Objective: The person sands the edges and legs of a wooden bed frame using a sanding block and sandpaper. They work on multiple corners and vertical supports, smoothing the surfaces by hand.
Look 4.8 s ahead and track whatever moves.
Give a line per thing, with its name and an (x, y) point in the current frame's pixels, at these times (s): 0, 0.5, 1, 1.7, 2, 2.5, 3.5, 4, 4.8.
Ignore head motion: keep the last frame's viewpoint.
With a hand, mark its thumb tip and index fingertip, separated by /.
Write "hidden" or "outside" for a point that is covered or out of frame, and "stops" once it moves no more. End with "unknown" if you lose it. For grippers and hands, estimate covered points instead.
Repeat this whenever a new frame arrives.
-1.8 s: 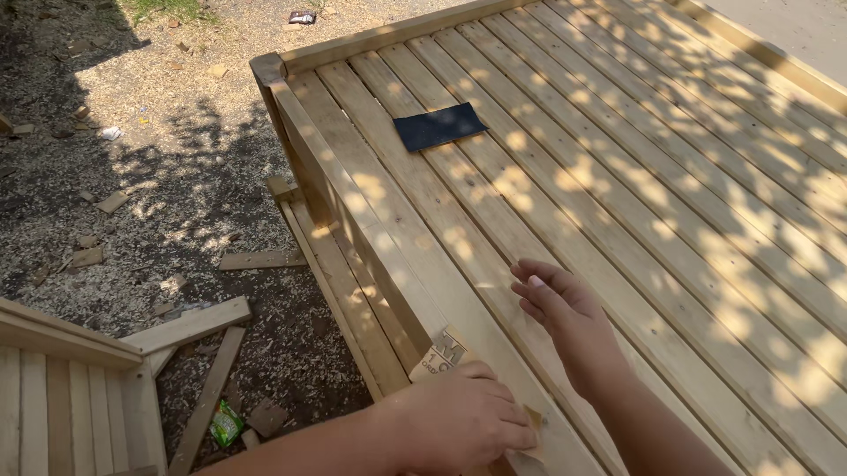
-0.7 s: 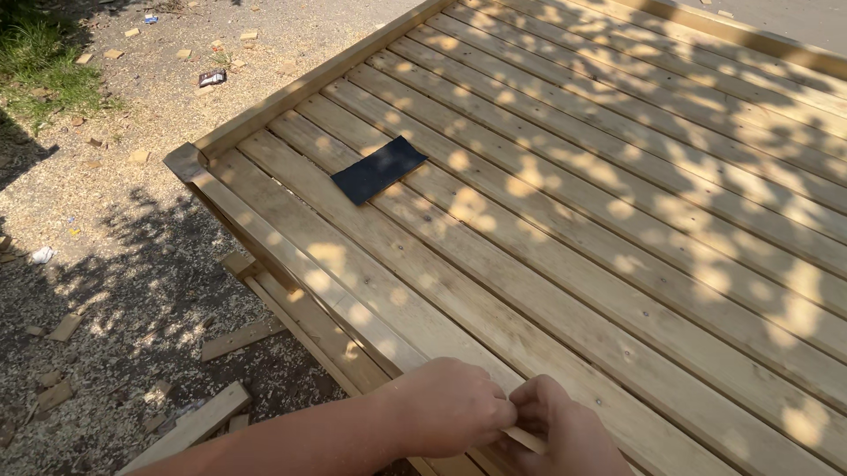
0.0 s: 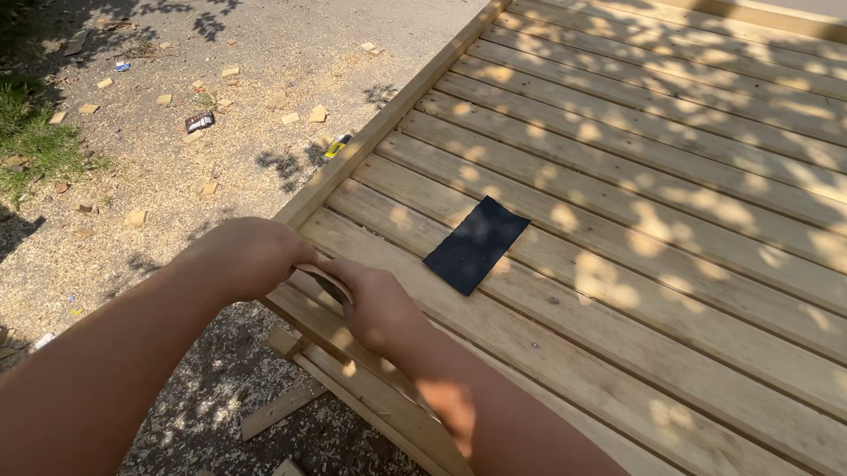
folded sandpaper piece with tan printed backing: (324, 282) (369, 347) outside outside (548, 467) (358, 330) outside outside (534, 406)
left hand: (293, 265)/(308, 270) (360, 356)/(371, 340) outside outside (526, 449)/(526, 443) (351, 343)/(360, 324) outside outside (513, 437)/(536, 393)
right hand: (341, 298)/(316, 266) (400, 371)/(367, 343) outside outside outside (380, 356)/(386, 332) outside outside outside/(656, 422)

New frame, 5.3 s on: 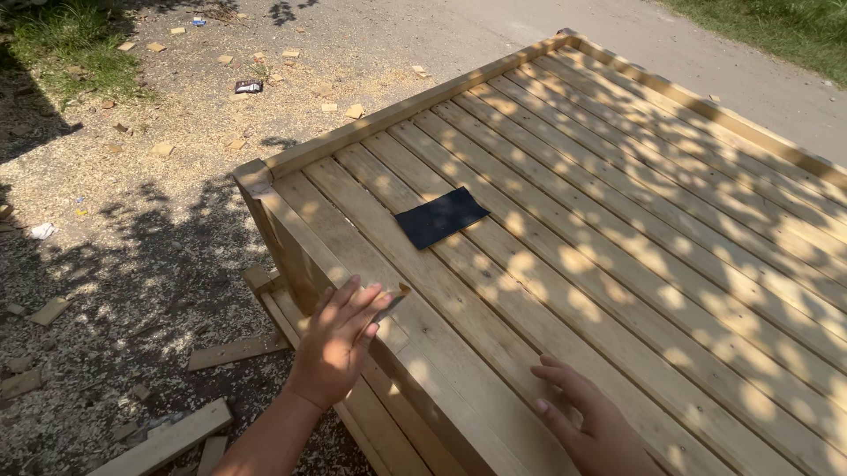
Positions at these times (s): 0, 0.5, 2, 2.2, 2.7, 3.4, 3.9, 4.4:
folded sandpaper piece with tan printed backing: (389, 303) (289, 217) (382, 335) (484, 437) (438, 386) outside outside outside
left hand: (368, 330)/(380, 305) (308, 213)/(269, 202) (397, 329)/(345, 324) (495, 433)/(430, 417) (471, 392)/(372, 387) outside/(512, 456) outside outside
right hand: (540, 402)/(536, 368) (427, 339)/(433, 308) (515, 410)/(489, 381) (543, 417)/(503, 389) (581, 420)/(532, 372) (541, 439)/(494, 403) (530, 449)/(498, 397) (533, 450)/(500, 398)

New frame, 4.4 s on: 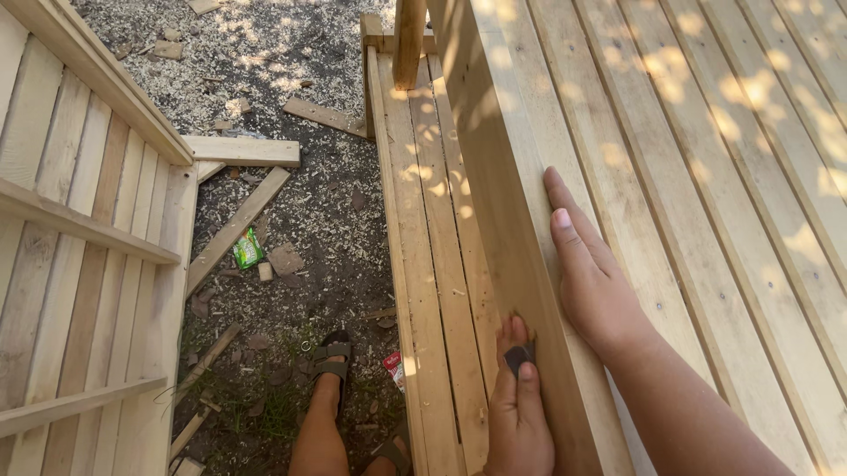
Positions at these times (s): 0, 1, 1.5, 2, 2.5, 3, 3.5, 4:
folded sandpaper piece with tan printed backing: (519, 357) (484, 75) outside outside outside (427, 0) (424, 6) (420, 5)
left hand: (522, 350)/(515, 311) (485, 89)/(478, 49) outside outside outside/(457, 13) (432, 10)/(454, 25) (428, 17)/(449, 24) (425, 14)/(449, 28)
right hand: (561, 216)/(553, 176) (538, 247)/(529, 211) (489, 69)/(491, 57) outside outside outside stops

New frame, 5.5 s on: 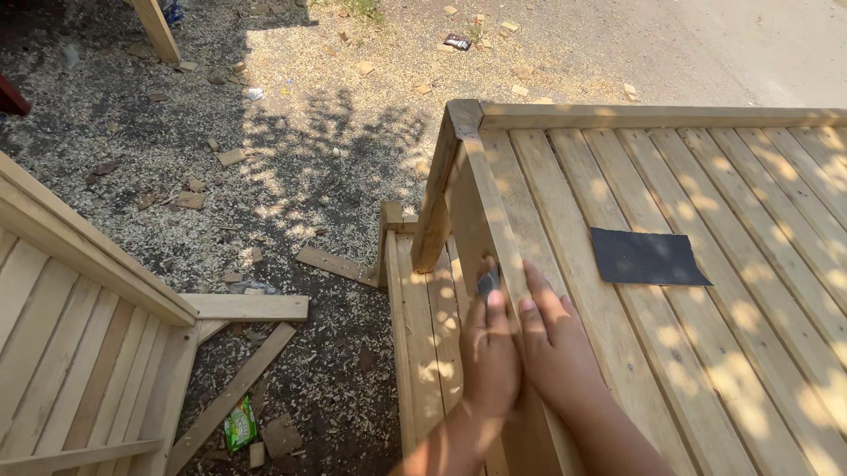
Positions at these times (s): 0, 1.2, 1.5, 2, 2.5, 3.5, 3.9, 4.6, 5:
folded sandpaper piece with tan printed backing: (487, 283) (450, 240) (446, 209) (430, 210) (461, 208) (463, 202) (454, 192) (451, 207) (454, 199)
left hand: (498, 295)/(495, 264) (451, 242)/(463, 255) (448, 204)/(453, 221) (432, 206)/(446, 227) (458, 202)/(468, 212) (462, 208)/(464, 194) (449, 213)/(456, 209) (452, 204)/(455, 198) (452, 211)/(458, 206)
right hand: (528, 302)/(529, 264) (497, 235)/(508, 201) (487, 236)/(498, 202) (482, 231)/(492, 200) (485, 222)/(493, 192) stops

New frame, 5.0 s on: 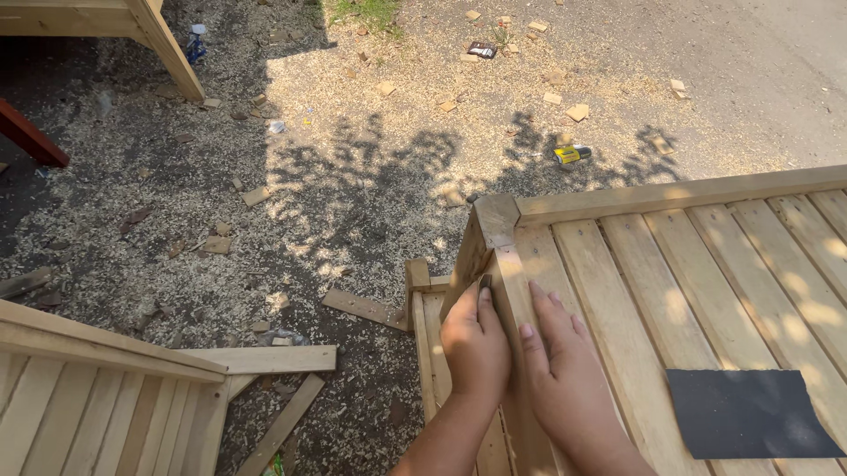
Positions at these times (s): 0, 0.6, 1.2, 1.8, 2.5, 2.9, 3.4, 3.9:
folded sandpaper piece with tan printed backing: (484, 283) (477, 319) (510, 279) (482, 342) (499, 207) (495, 214) (491, 223) (503, 219)
left hand: (484, 300)/(490, 289) (483, 316)/(493, 308) (498, 292)/(515, 270) (511, 384)/(527, 355) (514, 236)/(523, 200) (450, 229)/(470, 216) (488, 227)/(482, 247) (484, 233)/(477, 243)
right hand: (527, 327)/(534, 284) (534, 328)/(533, 287) (624, 342)/(622, 309) (605, 331)/(611, 296) (526, 265)/(548, 242) (472, 289)/(539, 248) (460, 295)/(537, 244) (457, 281)/(538, 242)

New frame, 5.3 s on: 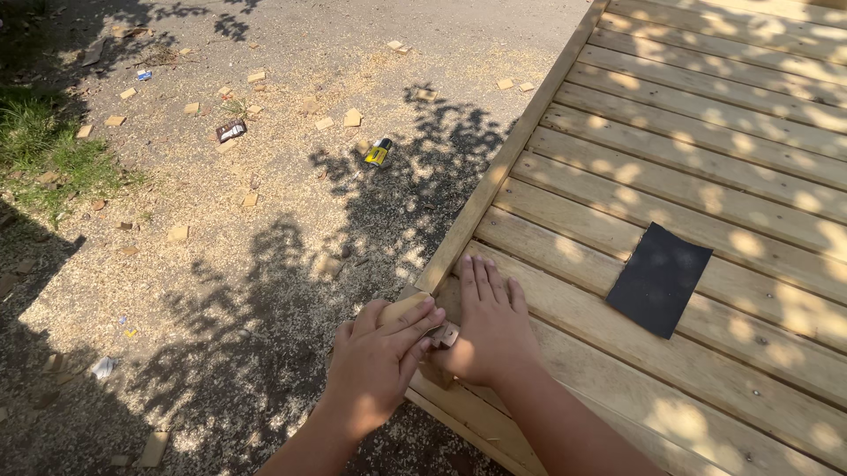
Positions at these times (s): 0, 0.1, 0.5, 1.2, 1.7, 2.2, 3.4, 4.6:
folded sandpaper piece with tan printed backing: (404, 309) (416, 283) (416, 275) (413, 290) (409, 308) (429, 310) (411, 282) (492, 224)
left hand: (437, 333)/(452, 302) (434, 324)/(437, 306) (436, 312)/(443, 290) (437, 322)/(432, 299) (440, 344)/(450, 313) (422, 325)/(433, 299) (422, 317)/(425, 295) (373, 248)/(380, 254)
right hand: (435, 342)/(473, 260) (437, 326)/(470, 258) (438, 359)/(486, 273) (430, 347)/(475, 273) (448, 344)/(479, 270) (453, 354)/(481, 272) (457, 355)/(483, 273) (498, 265)/(501, 217)

